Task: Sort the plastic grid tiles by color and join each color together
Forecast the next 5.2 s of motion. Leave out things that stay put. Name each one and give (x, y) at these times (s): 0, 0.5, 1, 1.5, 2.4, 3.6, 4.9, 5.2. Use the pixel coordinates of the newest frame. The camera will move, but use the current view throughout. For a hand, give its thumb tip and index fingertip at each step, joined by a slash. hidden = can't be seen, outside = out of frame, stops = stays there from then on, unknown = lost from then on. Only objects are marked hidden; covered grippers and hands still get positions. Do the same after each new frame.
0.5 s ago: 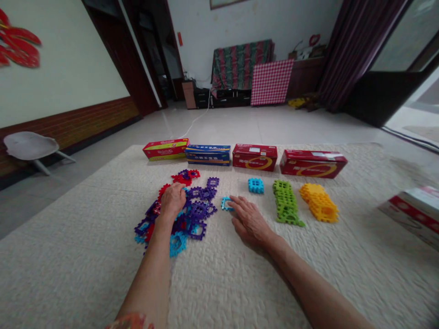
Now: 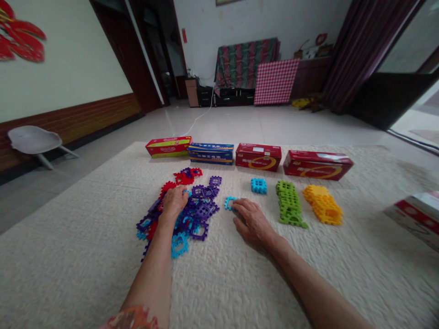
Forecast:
light blue square frame tile: (230, 203) (233, 207) (232, 207) (240, 208) (257, 184) stops
light blue square frame tile: (188, 193) (188, 194) (187, 189) (227, 201) (232, 199) (238, 201) (243, 205) (249, 200)
left hand: (185, 192)/(186, 188) (185, 198)/(188, 195) (185, 194)/(189, 188) (223, 204)/(230, 200) (232, 207)/(237, 205) (233, 198)/(237, 194) (243, 202)/(242, 198) (240, 199)/(237, 195)
right hand: (237, 219)/(230, 208) (239, 215)/(232, 211) (239, 215)/(232, 208) (244, 215)/(240, 199) (258, 194)/(256, 182) (246, 211)/(242, 197) (243, 211)/(241, 196) (249, 206)/(249, 190)

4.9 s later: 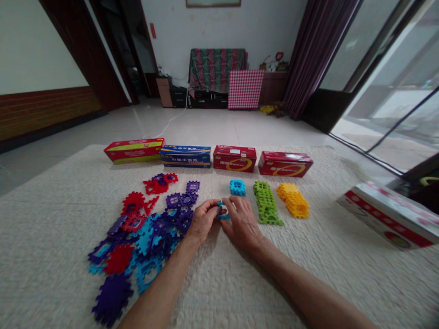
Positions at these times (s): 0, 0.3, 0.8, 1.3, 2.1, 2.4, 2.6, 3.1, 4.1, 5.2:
light blue square frame tile: (224, 210) (230, 205) (237, 183) stops
light blue round-hole tile: hidden hidden hidden hidden hidden hidden hidden hidden (183, 212) (210, 219)
purple triangle tile: hidden hidden hidden hidden hidden hidden hidden (184, 219) (208, 259) (208, 259)
left hand: (223, 207)/(222, 203) (219, 204)/(217, 200) (221, 206)/(220, 202) (221, 206)/(220, 202) (219, 206)/(219, 201) (209, 206)/(213, 200) (198, 214)/(204, 205) (185, 226)/(181, 205) (181, 222)/(183, 222) (162, 223)/(162, 224)
right hand: (224, 216)/(221, 201) (229, 211)/(228, 194) (237, 190)/(236, 177) (237, 192)/(230, 177) (234, 195)/(225, 181) (232, 216)/(225, 209) (230, 220)/(223, 214) (229, 223)/(222, 218) (229, 223)/(221, 218) (216, 229)/(212, 213)

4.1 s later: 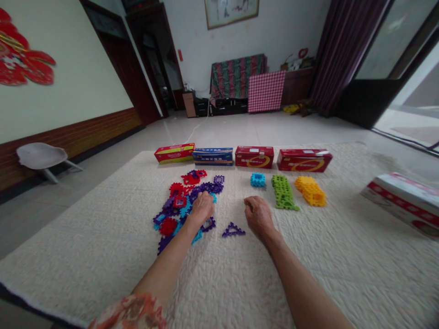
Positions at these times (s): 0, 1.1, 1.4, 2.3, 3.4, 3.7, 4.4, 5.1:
light blue round-hole tile: (213, 197) (234, 202) stops
light blue open grid tile: hidden (200, 204) (200, 202) (224, 198) (232, 202) stops
left hand: (212, 204)/(213, 205) (199, 202)/(198, 204) (204, 205)/(198, 207) (217, 198)/(220, 205) (224, 204)/(225, 210) (225, 206)/(226, 209) (227, 207)/(231, 203) (227, 208)/(232, 202)
right hand: (250, 206)/(243, 202) (239, 210)/(235, 198) stops

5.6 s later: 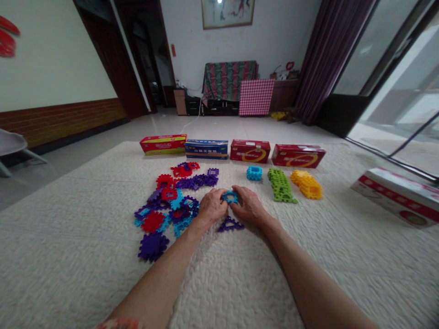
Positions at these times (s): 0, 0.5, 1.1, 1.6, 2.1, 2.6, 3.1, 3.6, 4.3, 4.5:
light blue round-hole tile: (230, 197) (234, 198) (232, 196) (242, 196) (241, 197) (239, 189) (229, 192) stops
light blue open grid tile: (229, 196) (233, 196) (231, 195) (241, 195) (241, 196) (239, 188) (228, 191) stops
left hand: (223, 202)/(228, 193) (218, 199)/(223, 190) (212, 195)/(220, 187) (218, 198)/(226, 193) (219, 199)/(226, 194) (220, 198)/(226, 194) (226, 197)/(226, 193) (222, 197)/(223, 196) stops
right hand: (234, 203)/(231, 188) (237, 205)/(232, 187) (234, 204)/(227, 189) (243, 200)/(239, 187) (245, 193)/(243, 195) (243, 186)/(241, 184) (234, 190)/(231, 188) (235, 191)/(228, 187) (237, 191)/(231, 190) (237, 192)/(231, 190)

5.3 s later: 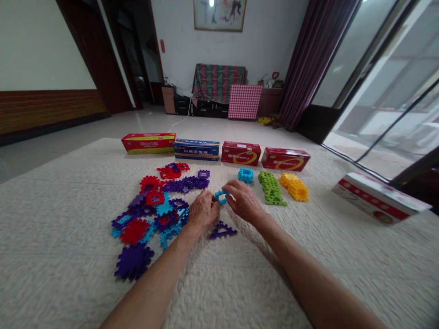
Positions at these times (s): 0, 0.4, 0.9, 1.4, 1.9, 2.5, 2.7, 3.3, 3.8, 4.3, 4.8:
light blue round-hole tile: (221, 196) (223, 196) (224, 198) (226, 197) (246, 181) stops
light blue open grid tile: (220, 196) (222, 195) (223, 197) (226, 196) (246, 179) stops
left hand: (215, 203)/(215, 204) (217, 203)/(217, 203) (217, 204)/(217, 204) (218, 203)/(218, 201) (217, 204)/(219, 198) (217, 204)/(220, 199) (217, 204)/(219, 199) (217, 204)/(219, 199) (213, 200)/(220, 200) (187, 197)/(188, 187) (171, 213)/(169, 200)
right hand: (227, 196)/(221, 191) (227, 194)/(222, 191) (229, 194)/(223, 194) (234, 193)/(228, 193) (254, 182)/(253, 183) (254, 180)/(248, 177) (254, 179)/(248, 175) (252, 178)/(248, 174) (237, 199)/(233, 198) (233, 204)/(228, 203) (235, 204)/(229, 203)

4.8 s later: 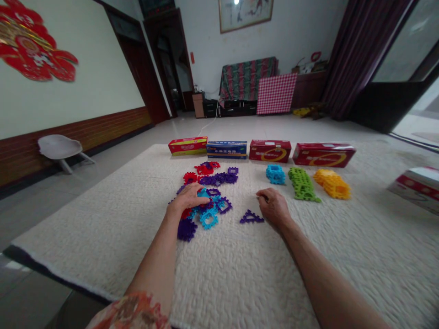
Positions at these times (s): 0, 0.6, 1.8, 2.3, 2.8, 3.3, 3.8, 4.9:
solid light blue square tile: hidden (200, 188) (201, 192) (201, 193) (199, 192) (214, 181) (244, 197) (244, 195)
left hand: (208, 201)/(205, 191) (196, 181)/(196, 189) (198, 192)/(202, 183) (199, 195)/(205, 187) (198, 188)/(203, 185) (210, 178)/(212, 174) (235, 189)/(236, 184) (241, 200)/(246, 191)
right hand: (262, 197)/(257, 196) (262, 197)/(256, 196) (261, 197)/(256, 196) (262, 197)/(256, 195) (262, 197)/(256, 195) (261, 196)/(256, 195) (256, 199)/(249, 189) (252, 202)/(246, 197)

